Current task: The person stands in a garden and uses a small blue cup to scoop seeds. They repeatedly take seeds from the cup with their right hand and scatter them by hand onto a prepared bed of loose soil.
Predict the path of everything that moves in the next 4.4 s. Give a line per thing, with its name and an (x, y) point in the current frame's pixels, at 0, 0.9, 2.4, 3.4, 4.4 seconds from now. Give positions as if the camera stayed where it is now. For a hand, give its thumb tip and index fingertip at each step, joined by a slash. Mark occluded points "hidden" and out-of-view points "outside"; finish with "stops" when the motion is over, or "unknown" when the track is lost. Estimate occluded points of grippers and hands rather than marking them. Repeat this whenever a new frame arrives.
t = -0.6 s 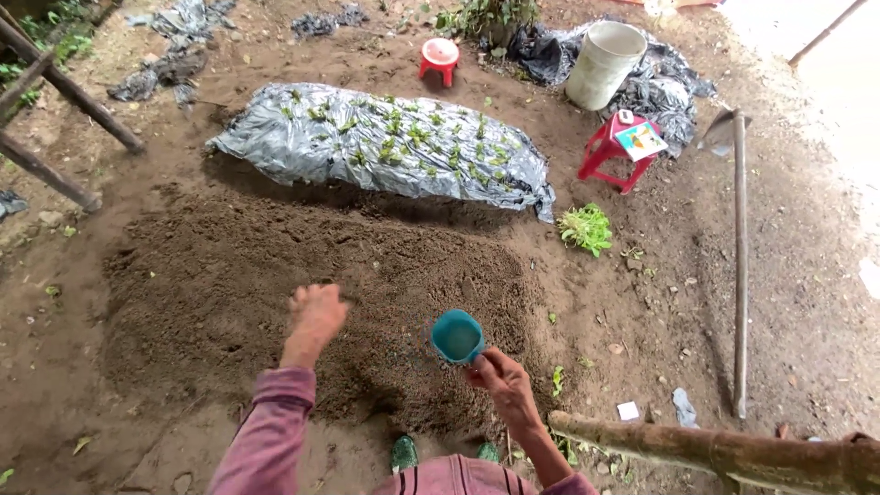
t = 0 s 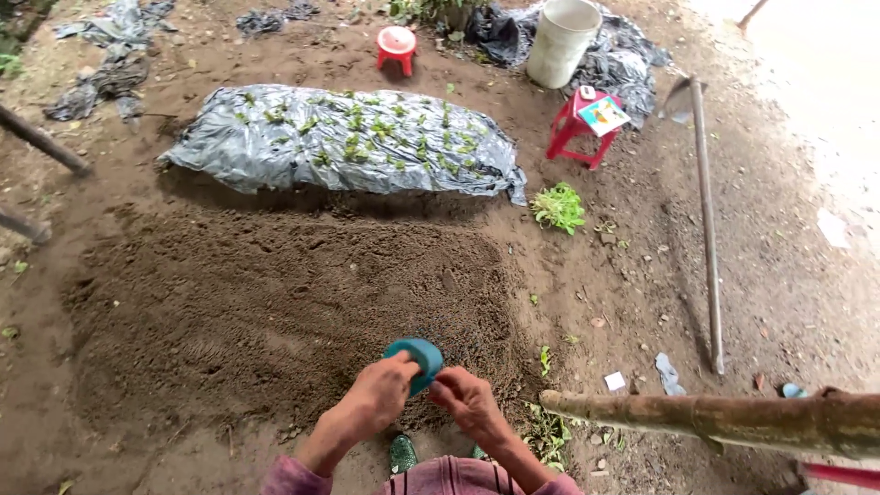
small blue plastic cup: (415, 363) (461, 332) (417, 358) (586, 325) (551, 357)
left hand: (404, 383)/(413, 391) (344, 337)/(350, 335) (407, 379)/(413, 390) (527, 237)/(529, 221) (554, 387)/(550, 331)
right hand: (434, 390)/(427, 386) (478, 362)/(469, 358) (432, 385)/(429, 391) (605, 353)/(593, 347) (567, 374)/(560, 382)

